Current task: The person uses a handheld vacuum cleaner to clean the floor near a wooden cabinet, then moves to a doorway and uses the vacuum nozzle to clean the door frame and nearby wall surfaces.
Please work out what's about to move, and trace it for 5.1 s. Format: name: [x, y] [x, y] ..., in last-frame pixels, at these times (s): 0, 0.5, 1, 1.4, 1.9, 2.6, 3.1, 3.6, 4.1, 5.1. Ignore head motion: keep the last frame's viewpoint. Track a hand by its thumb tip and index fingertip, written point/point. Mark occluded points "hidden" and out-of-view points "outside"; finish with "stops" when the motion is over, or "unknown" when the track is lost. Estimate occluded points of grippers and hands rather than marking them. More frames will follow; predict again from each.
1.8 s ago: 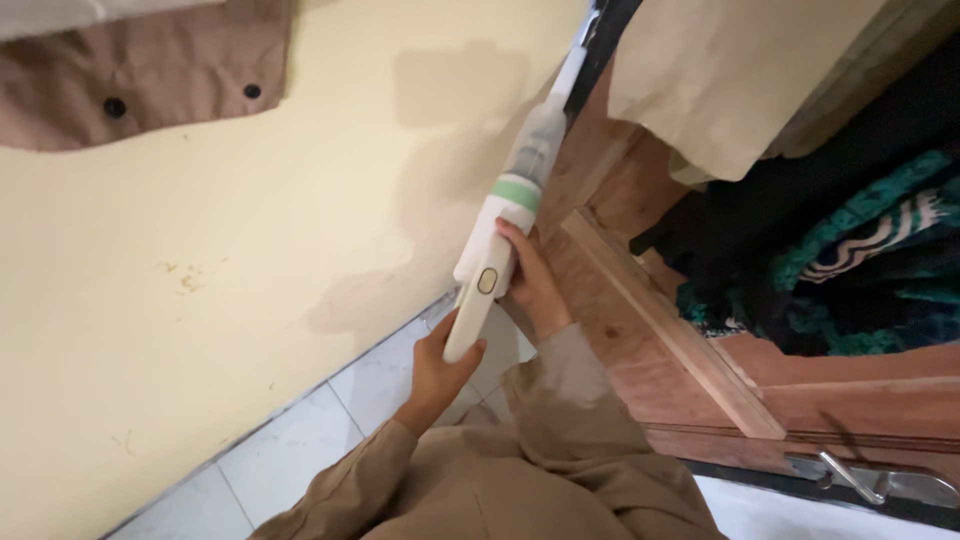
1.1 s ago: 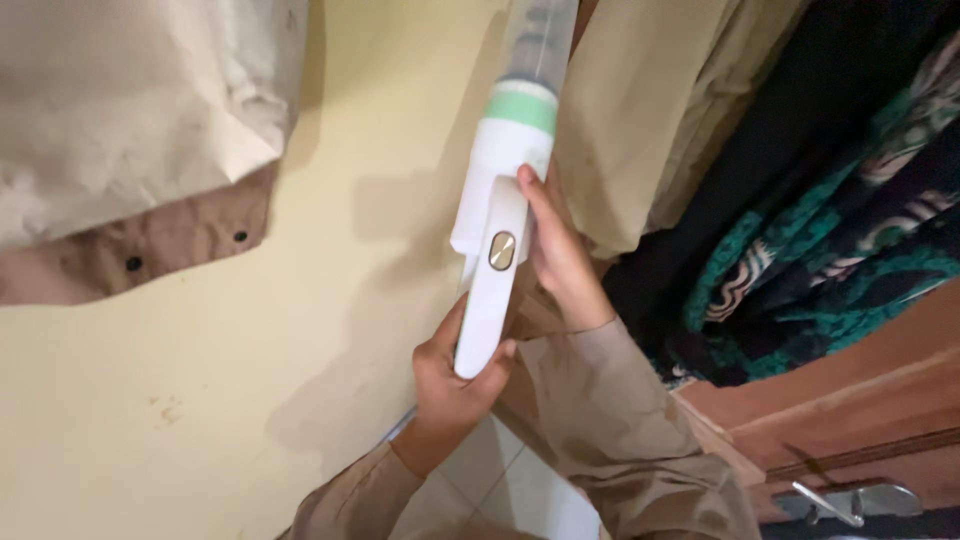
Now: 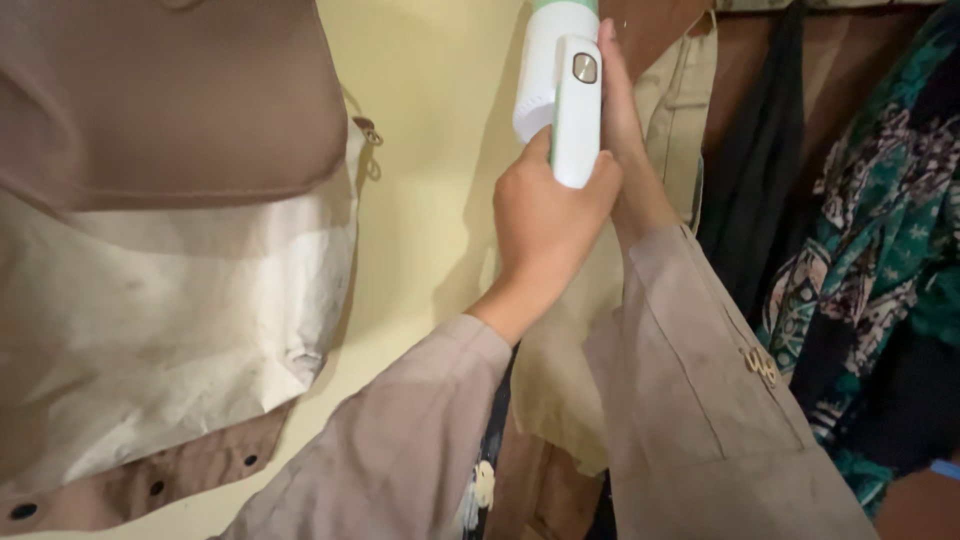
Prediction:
white handheld vacuum cleaner with green band: [561, 37] [547, 46] [551, 50] [549, 51] [522, 59] [500, 88] [502, 107] [497, 125] [493, 128] [477, 221]
left hand: [604, 157]/[577, 140] [590, 148]/[564, 142] [590, 153]/[564, 146] [581, 147]/[563, 153] [550, 159]/[541, 175] [522, 186]/[513, 201] [521, 215]/[508, 219] [511, 237]/[503, 232] [513, 245]/[498, 234] [486, 366]/[476, 337]
right hand: [611, 24]/[567, 34] [591, 41]/[546, 50] [583, 63]/[543, 77] [577, 60]/[538, 74] [548, 72]/[522, 76] [521, 96]/[491, 102] [522, 120]/[497, 124] [518, 161]/[507, 146] [516, 179]/[517, 159] [494, 298]/[506, 263]

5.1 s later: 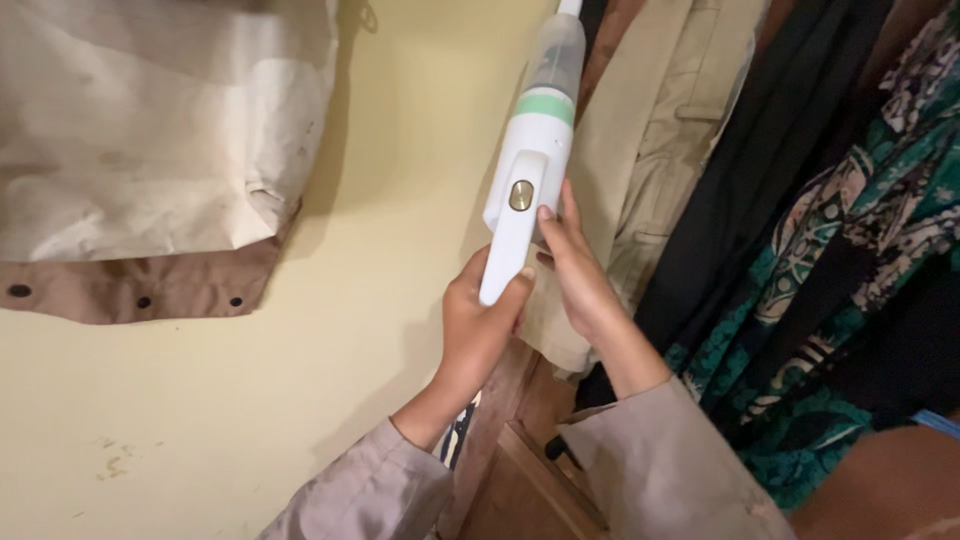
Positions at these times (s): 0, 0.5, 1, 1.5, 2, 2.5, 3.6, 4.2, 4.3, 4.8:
white handheld vacuum cleaner with green band: [540, 123] [552, 182] [543, 252] [536, 285] [524, 291] [533, 308] [539, 346] [519, 372] [514, 376] [515, 384]
left hand: [527, 273]/[521, 247] [534, 327]/[529, 299] [532, 420]/[517, 373] [517, 452]/[507, 402] [501, 464]/[490, 414] [512, 484]/[479, 413] [503, 456]/[508, 413] [507, 462]/[495, 428] [503, 467]/[492, 433] [507, 476]/[494, 431]
right hand: [546, 211]/[566, 183] [550, 281]/[570, 245] [544, 369]/[567, 323] [522, 399]/[554, 358] [511, 426]/[552, 396] [501, 440]/[535, 392] [514, 466]/[544, 429] [497, 493]/[525, 447] [494, 500]/[523, 450] [496, 507]/[527, 458]

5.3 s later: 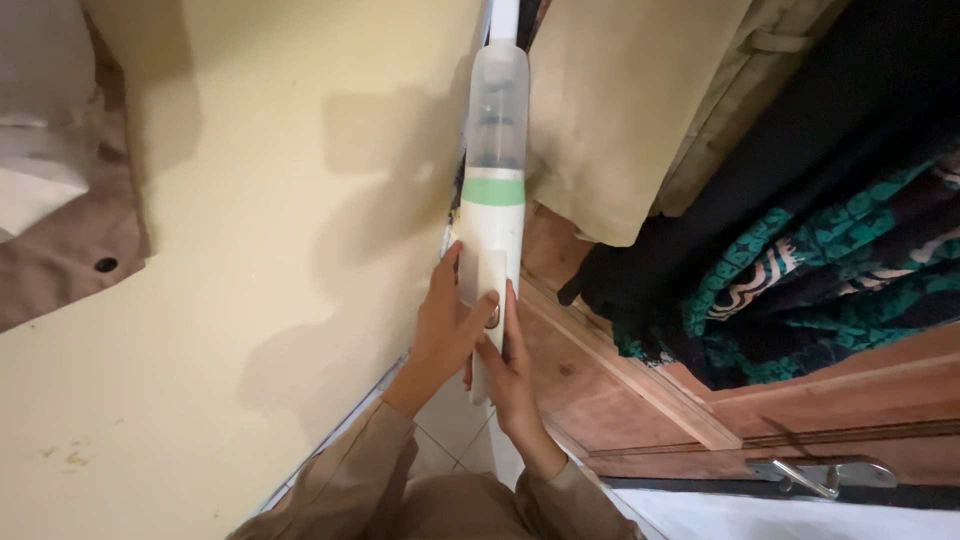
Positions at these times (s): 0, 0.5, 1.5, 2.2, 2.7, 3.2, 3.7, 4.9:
white handheld vacuum cleaner with green band: [492, 201] [513, 213] [489, 201] [508, 234] [544, 251] [574, 260] [564, 267] [562, 270]
left hand: [492, 295]/[453, 244] [507, 277]/[482, 241] [487, 242]/[475, 213] [508, 275]/[496, 263] [541, 287]/[529, 278] [568, 295]/[555, 288] [560, 298]/[547, 298] [556, 297]/[556, 311]
right hand: [476, 336]/[507, 281] [491, 347]/[525, 297] [468, 327]/[501, 277] [499, 351]/[527, 312] [525, 361]/[555, 327] [561, 363]/[585, 332] [558, 358]/[575, 330] [541, 386]/[570, 320]

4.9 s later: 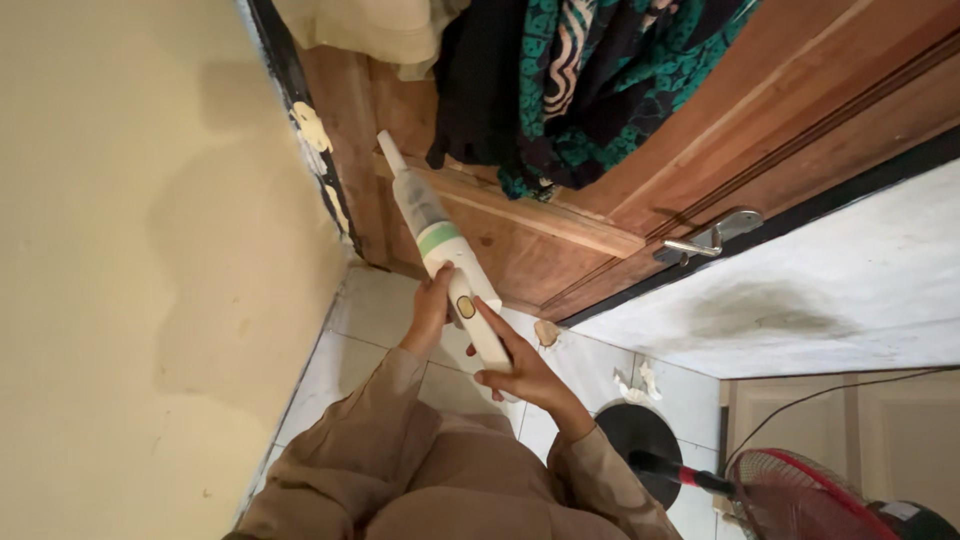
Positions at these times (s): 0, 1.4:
right hand: [479, 380]/[473, 299] [484, 342]/[486, 296]

